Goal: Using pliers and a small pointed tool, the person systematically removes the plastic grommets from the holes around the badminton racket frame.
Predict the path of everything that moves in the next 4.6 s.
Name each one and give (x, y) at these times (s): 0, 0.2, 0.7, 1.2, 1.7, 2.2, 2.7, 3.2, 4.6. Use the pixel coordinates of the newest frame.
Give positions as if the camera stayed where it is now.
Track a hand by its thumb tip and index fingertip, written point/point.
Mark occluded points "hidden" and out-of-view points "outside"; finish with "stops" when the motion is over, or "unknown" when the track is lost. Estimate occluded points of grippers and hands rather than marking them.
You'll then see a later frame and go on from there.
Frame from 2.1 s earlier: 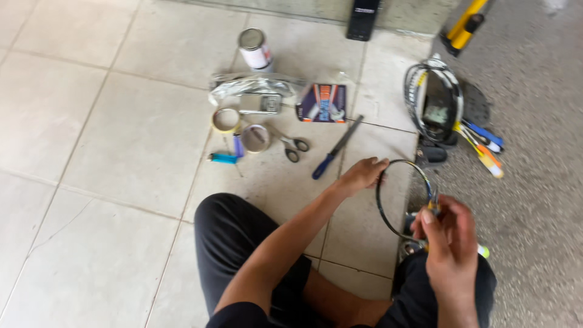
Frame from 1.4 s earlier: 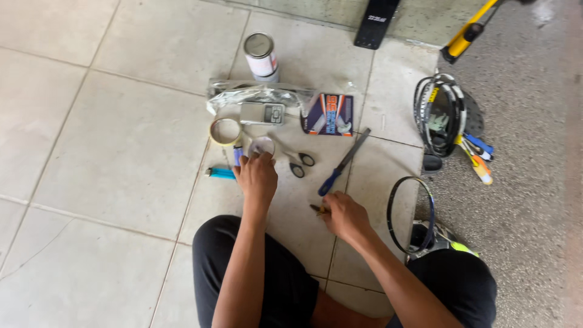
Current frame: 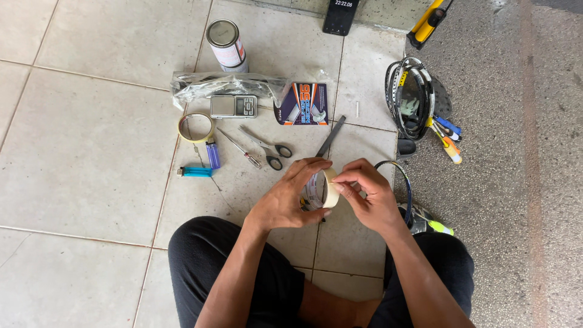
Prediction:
roll of cream masking tape: (320, 190) (327, 195) (323, 213) (331, 220) (329, 231) (280, 193) (262, 179) (261, 177) (257, 169)
left hand: (327, 213)/(333, 164) (332, 222)/(336, 168) (337, 217)/(324, 191) (341, 227)/(334, 192) (340, 243)/(349, 187) (288, 208)/(283, 147) (272, 189)/(247, 130) (269, 185)/(246, 128) (268, 177)/(241, 120)
right hand: (335, 182)/(333, 178) (344, 175)/(343, 179) (351, 170)/(354, 176) (359, 168)/(360, 172) (351, 175)/(352, 177) (292, 160)/(296, 151) (285, 150)/(279, 139) (286, 146)/(284, 148) (386, 78)/(393, 66)

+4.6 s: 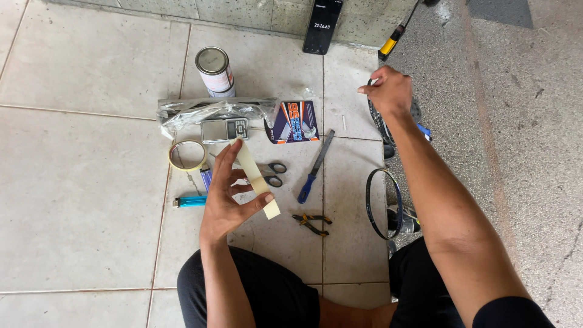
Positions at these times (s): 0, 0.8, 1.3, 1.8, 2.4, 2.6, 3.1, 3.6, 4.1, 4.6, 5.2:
roll of cream masking tape: (261, 191) (274, 190) (293, 213) (317, 233) (322, 236) (322, 236) (321, 236) (320, 236) (298, 226) (269, 216) (241, 207)
black-handled scissors: (267, 171) (279, 174) (381, 181) (378, 217) (367, 218) (366, 219) (364, 219) (365, 219) (361, 214) (294, 187) (282, 189)
short strip of masking tape: hidden hidden hidden hidden hidden hidden hidden hidden (307, 180) (269, 168) (306, 206)
left hand: (272, 198)/(239, 144) (284, 199)/(250, 142) (304, 223)/(281, 159) (330, 248)/(326, 179) (335, 254)/(331, 182) (335, 253)/(331, 181) (333, 253)/(329, 181) (330, 253)/(327, 181) (312, 236)/(304, 168) (283, 190)/(272, 168) (295, 201)/(314, 208)
right hand: (364, 91)/(370, 80) (278, 177)/(281, 171) (380, 198)/(377, 194) (387, 239)/(397, 222) (379, 241)/(387, 226) (377, 241)/(385, 225) (377, 241)/(384, 226) (375, 239)/(384, 225) (361, 233)/(373, 225) (301, 202)/(305, 199) (305, 201)/(302, 187)

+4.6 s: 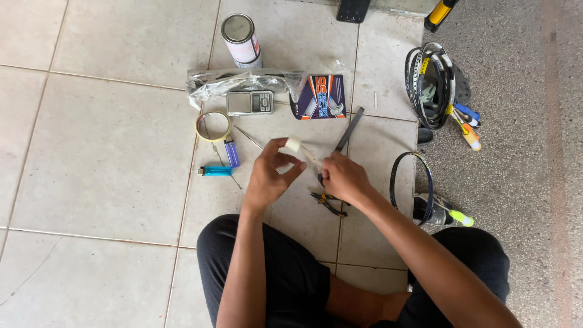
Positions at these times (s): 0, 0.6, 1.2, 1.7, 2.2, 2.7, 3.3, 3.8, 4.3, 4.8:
black unstrung badminton racket with neon yellow grip: (421, 196) (421, 196) (421, 196) (460, 198) (496, 244) outside outside outside outside outside
roll of cream masking tape: (289, 193) (264, 182) stops
black-handled scissors: (319, 166) (306, 168) stops
short strip of masking tape: (292, 145) (327, 186) (416, 174) (452, 195) outside (534, 309) outside outside outside outside
left hand: (304, 168)/(295, 145) (315, 180)/(336, 189) (356, 177)/(361, 180) (398, 183)/(408, 174) (378, 186)/(400, 189) (387, 257)/(396, 270) outside/(427, 311) outside outside outside/(490, 322)
right hand: (325, 182)/(329, 179) (326, 181)/(323, 166) (414, 166)/(413, 163) (449, 185)/(451, 185) outside (540, 292)/(538, 283) outside outside outside outside

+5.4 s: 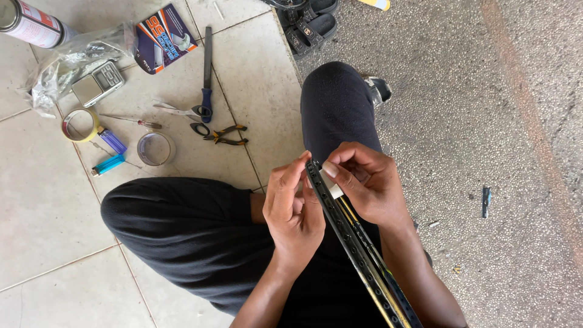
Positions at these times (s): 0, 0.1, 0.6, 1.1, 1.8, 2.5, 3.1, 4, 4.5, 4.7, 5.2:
black unstrung badminton racket with neon yellow grip: (360, 248) (360, 248) (360, 247) (360, 248) (359, 247) (354, 247) (363, 247) (354, 253) (340, 215) (311, 190) (272, 161)
short strip of masking tape: (332, 185) (331, 184) (330, 182) (329, 180) (328, 178) (324, 186) (316, 194) (305, 200) (286, 188) (268, 179) (247, 153)
left hand: (305, 178)/(301, 156) (305, 177)/(300, 155) (303, 176)/(300, 155) (303, 175)/(301, 155) (302, 174)/(300, 154) (312, 192)/(295, 158) (316, 202)/(302, 164) (300, 189)/(284, 168) (271, 181)/(250, 167) (246, 170)/(228, 155) (139, 110)/(121, 121)
right hand: (325, 164)/(325, 170) (325, 164)/(324, 170) (326, 162)/(325, 168) (327, 162)/(323, 167) (325, 164)/(323, 167) (321, 173)/(315, 166) (315, 183)/(313, 176) (311, 212)/(301, 188) (304, 201)/(297, 179) (289, 190)/(281, 172) (253, 161)/(244, 143)

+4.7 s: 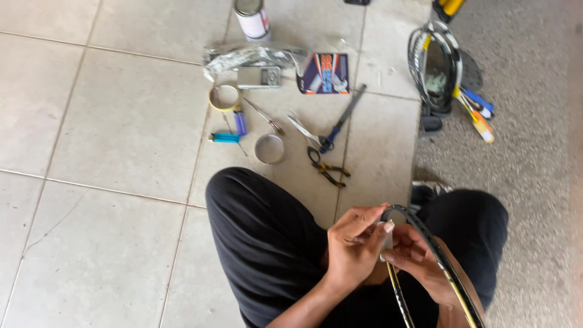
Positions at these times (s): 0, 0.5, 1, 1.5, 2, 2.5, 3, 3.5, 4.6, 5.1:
black unstrung badminton racket with neon yellow grip: (428, 273) (388, 223) (399, 261) (423, 309) outside outside outside outside stops
short strip of masking tape: (386, 239) (366, 203) (391, 223) (410, 250) (419, 267) (414, 263) (412, 264) (420, 264) stops
thin pointed tool with clear handle: (264, 117) (259, 110) (353, 171) (418, 201) (520, 289) outside outside (459, 327) outside outside
left hand: (390, 226)/(385, 207) (276, 112)/(254, 111) (350, 167)/(352, 155) (395, 220)/(397, 201) (427, 274)/(422, 250) (421, 268)/(416, 248) (418, 267)/(415, 249) (421, 267)/(424, 249) stops
right hand: (385, 255)/(382, 235) (370, 213)/(366, 194) (394, 197)/(390, 187) (404, 207)/(404, 202) (519, 309)/(531, 305) outside outside (440, 327)/(440, 313) outside outside

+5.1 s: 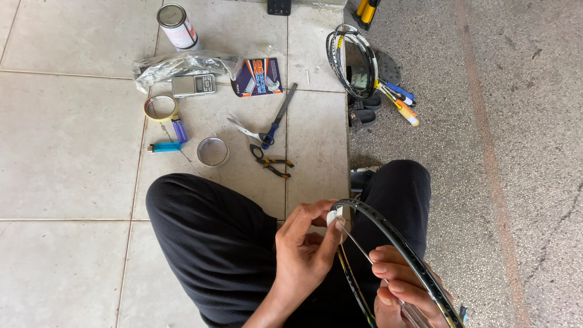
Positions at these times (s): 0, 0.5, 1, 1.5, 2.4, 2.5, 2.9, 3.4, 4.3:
black unstrung badminton racket with neon yellow grip: (394, 272) (393, 271) (394, 275) (395, 273) (398, 272) (403, 272) (400, 272) (399, 274) (412, 277)
short strip of masking tape: (334, 218) (338, 218) (340, 222) (339, 220) (343, 220) (346, 220) (347, 221) (345, 222) (356, 227)
thin pointed tool with clear handle: (383, 272) (372, 264) (383, 275) (387, 278) (384, 272) (387, 274) (396, 276) (391, 282) (396, 284)
left hand: (339, 220)/(336, 205) (341, 223)/(337, 205) (345, 226)/(340, 204) (344, 226)/(339, 205) (348, 230)/(343, 201) (350, 230)/(345, 202) (352, 230)/(347, 204) (350, 231)/(345, 205) (356, 237)/(355, 209)
right hand: (380, 295)/(380, 270) (351, 268)/(368, 253) (369, 288)/(385, 267) (394, 299)/(393, 283) (366, 278)/(374, 255) (374, 279)/(373, 254) (417, 311)/(406, 286) (407, 321)/(413, 303) (394, 305)/(407, 288)

